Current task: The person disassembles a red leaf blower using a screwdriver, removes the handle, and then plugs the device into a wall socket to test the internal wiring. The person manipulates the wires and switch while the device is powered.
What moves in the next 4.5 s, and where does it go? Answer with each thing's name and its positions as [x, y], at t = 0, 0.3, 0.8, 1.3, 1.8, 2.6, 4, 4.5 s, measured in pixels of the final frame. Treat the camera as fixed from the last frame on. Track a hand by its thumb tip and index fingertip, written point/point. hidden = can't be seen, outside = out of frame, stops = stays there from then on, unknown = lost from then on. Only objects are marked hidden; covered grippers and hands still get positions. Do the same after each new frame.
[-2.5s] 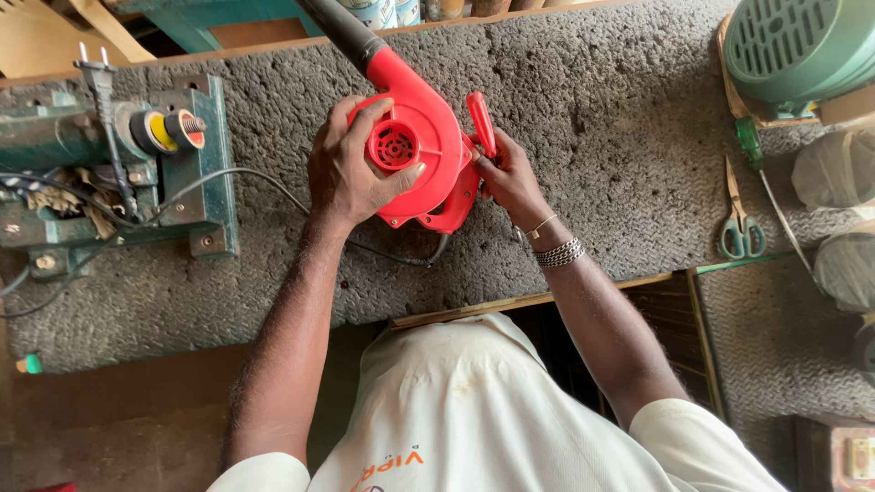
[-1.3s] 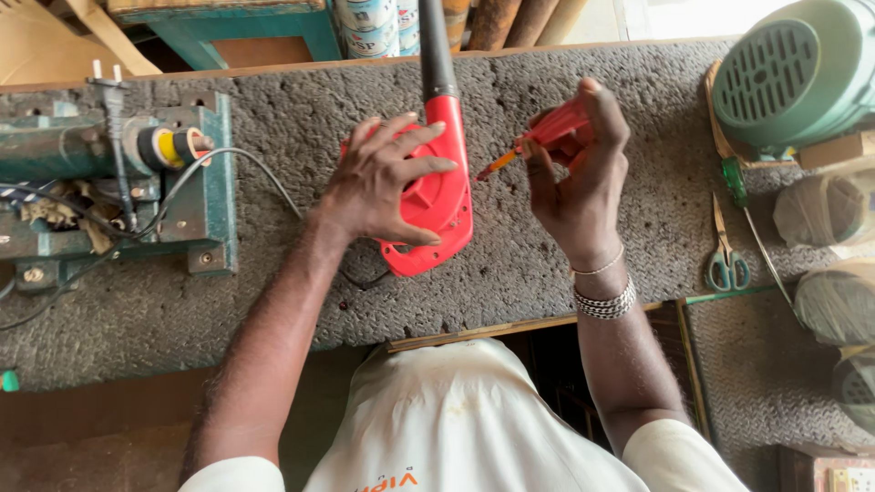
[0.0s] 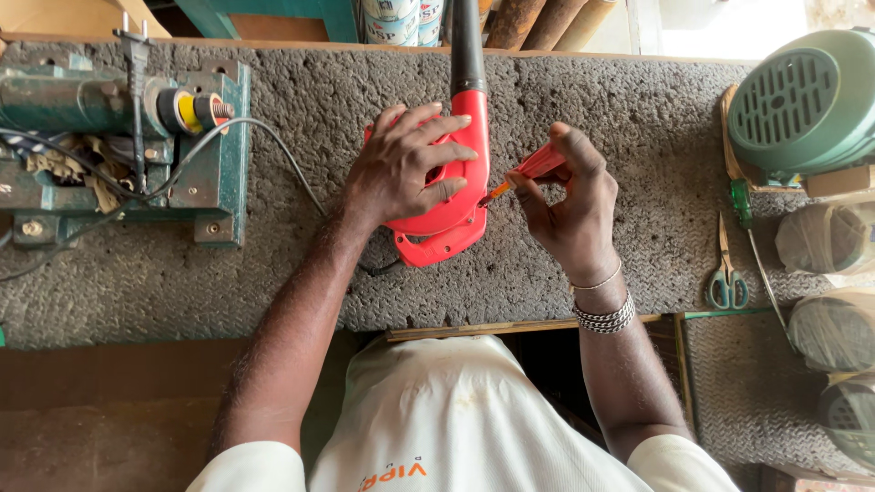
red leaf blower with black nozzle: [437, 180] [438, 178] [438, 180] [440, 181] [440, 182] [445, 178] [418, 243] [418, 243]
small red-handled screwdriver: [526, 171] [505, 175] [494, 170] [503, 166] [507, 166] [512, 210] stops
left hand: [471, 189]/[467, 154] [470, 184]/[467, 155] [468, 181]/[467, 154] [472, 186]/[468, 155] [472, 183]/[468, 155] [459, 177]/[465, 153] [279, 374]/[290, 361] [148, 420]/[154, 408]
right hand: [513, 173]/[562, 122] [505, 177]/[523, 135] [495, 168]/[521, 129] [506, 165]/[535, 119] [508, 166]/[526, 119] [534, 197]/[552, 152] [389, 314]/[395, 311] [390, 306]/[398, 304]

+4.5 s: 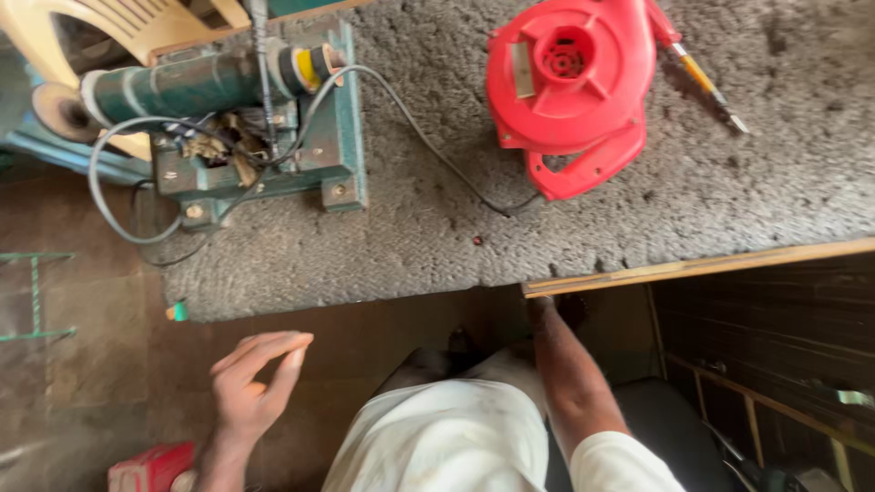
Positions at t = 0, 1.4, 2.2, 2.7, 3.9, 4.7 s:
red leaf blower with black nozzle: [571, 85] [571, 85] [571, 85] [571, 85] [571, 85] [519, 112]
long green-handled screwdriver with yellow shaft: hidden hidden [39, 308] [826, 150] [596, 55] [726, 56]
left hand: [296, 347]/[299, 336] [512, 425]/[538, 323] outside [400, 169]/[399, 185] [646, 13]/outside [651, 136]/[676, 99]
right hand: [507, 255]/[515, 253] [666, 473]/[657, 487] [645, 271]/[640, 268] outside [699, 174]/[707, 142] outside

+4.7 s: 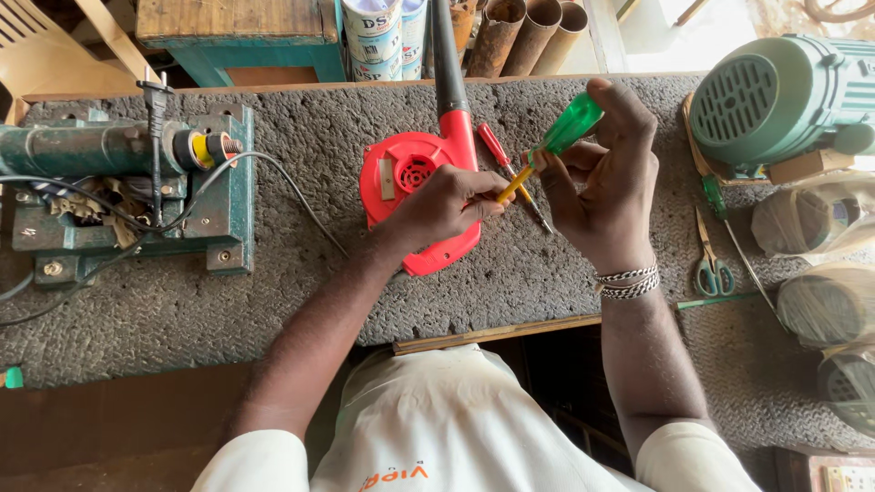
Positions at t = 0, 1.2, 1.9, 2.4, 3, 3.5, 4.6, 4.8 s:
long green-handled screwdriver with yellow shaft: [526, 172] [516, 166] [510, 163] [497, 151] [502, 133] [507, 168] stops
left hand: [499, 210]/[510, 190] [500, 201]/[500, 176] [493, 207]/[477, 151] [462, 183]/[441, 142] [453, 180]/[436, 139] [474, 197]/[494, 182] [508, 188]/[511, 177] [514, 195]/[489, 179]
right hand: [549, 148]/[604, 97] [530, 149]/[577, 92] [524, 135]/[549, 89] [536, 104]/[539, 100] [545, 94]/[522, 97] [568, 114]/[550, 134] [549, 117]/[525, 112] [526, 118]/[541, 91]

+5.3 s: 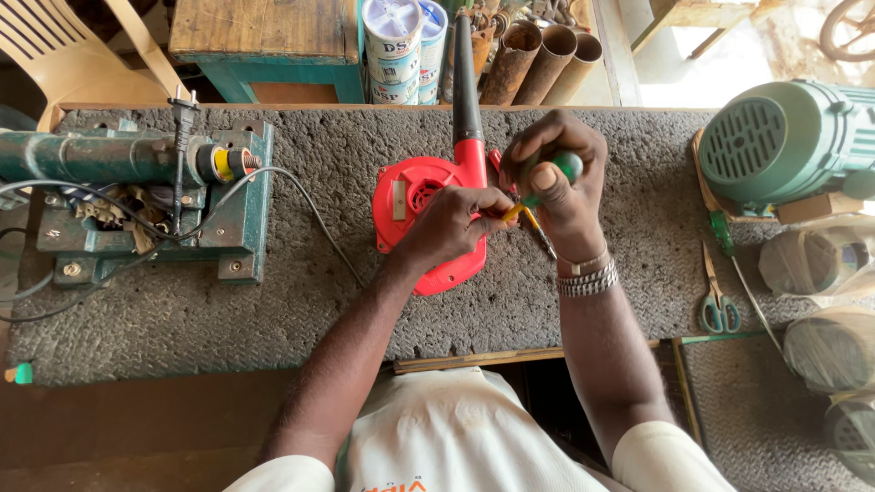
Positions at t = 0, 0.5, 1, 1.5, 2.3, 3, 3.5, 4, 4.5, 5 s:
long green-handled screwdriver with yellow shaft: [520, 206] [502, 192] [502, 190] [496, 193] [452, 165] [489, 229] [487, 238] [485, 241] [481, 255] [463, 267]
left hand: [508, 226]/[510, 215] [497, 226]/[506, 192] [508, 220]/[488, 199] [503, 216]/[501, 203] [491, 198]/[477, 181] [491, 269]/[486, 246] [486, 277]/[479, 254] [485, 277]/[478, 250] [461, 297]/[468, 258] [456, 291]/[470, 253]
right hand: [542, 183]/[527, 162] [483, 196]/[513, 131] [503, 231]/[489, 219] [487, 236]/[486, 223] [491, 235]/[496, 232] [484, 212]/[547, 144] [484, 230]/[538, 169] [486, 235]/[533, 174] [503, 226]/[505, 219] [535, 248]/[535, 255]

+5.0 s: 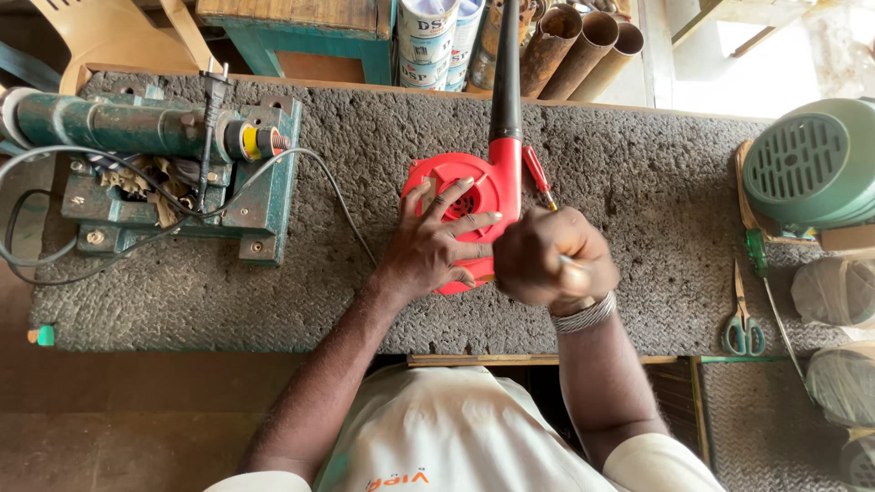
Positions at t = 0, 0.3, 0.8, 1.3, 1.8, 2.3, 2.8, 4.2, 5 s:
long green-handled screwdriver with yellow shaft: [492, 276] [508, 249] [510, 260] [516, 249] [523, 242] [520, 248] [515, 266] [532, 247] [502, 256]
left hand: [472, 290]/[491, 253] [471, 280]/[492, 250] [477, 282]/[494, 250] [476, 285]/[496, 249] [476, 283]/[494, 248] [478, 282]/[497, 251] [478, 281]/[493, 253] [475, 279]/[492, 248] [516, 282]/[507, 241]
right hand: [573, 266]/[568, 270] [567, 236]/[543, 221] [643, 209]/[579, 237] [567, 215]/[556, 221] [560, 179]/[562, 189] [594, 179]/[554, 195] [591, 194]/[566, 224] [608, 204]/[560, 201] [492, 282]/[497, 241]

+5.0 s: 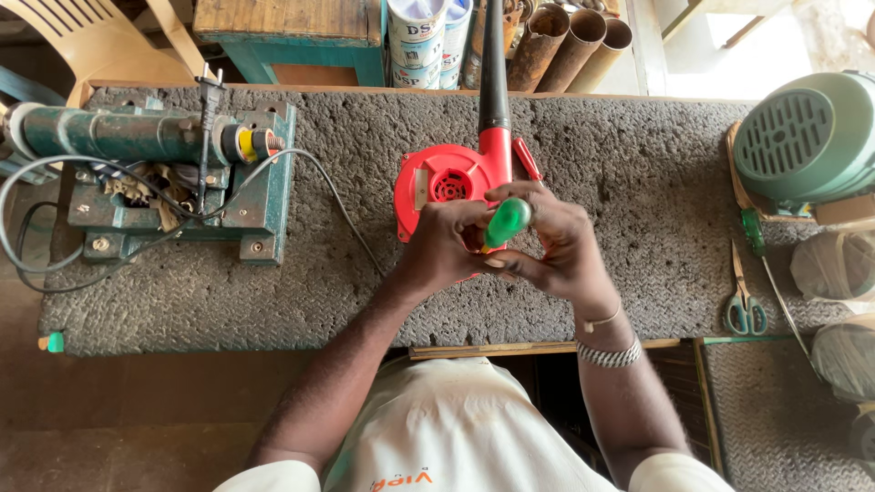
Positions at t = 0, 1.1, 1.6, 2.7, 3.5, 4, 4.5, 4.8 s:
red leaf blower with black nozzle: [453, 194] [454, 194] [450, 193] [451, 184] [425, 157] [425, 157] [428, 157] [432, 157]
long green-handled screwdriver with yellow shaft: [494, 242] [454, 212] [427, 181] [513, 227] [550, 154] [496, 167] stops
left hand: [511, 268]/[500, 229] [499, 241]/[464, 226] [468, 223]/[433, 220] [414, 157]/[414, 137] [459, 182]/[471, 154] [490, 194]/[494, 184] stops
right hand: [483, 266]/[486, 225] [471, 272]/[470, 260] [527, 229]/[530, 219] [507, 199]/[517, 191] [551, 106]/[546, 101] [493, 150]/[496, 138] [492, 156]/[496, 144] [491, 160]/[495, 146]

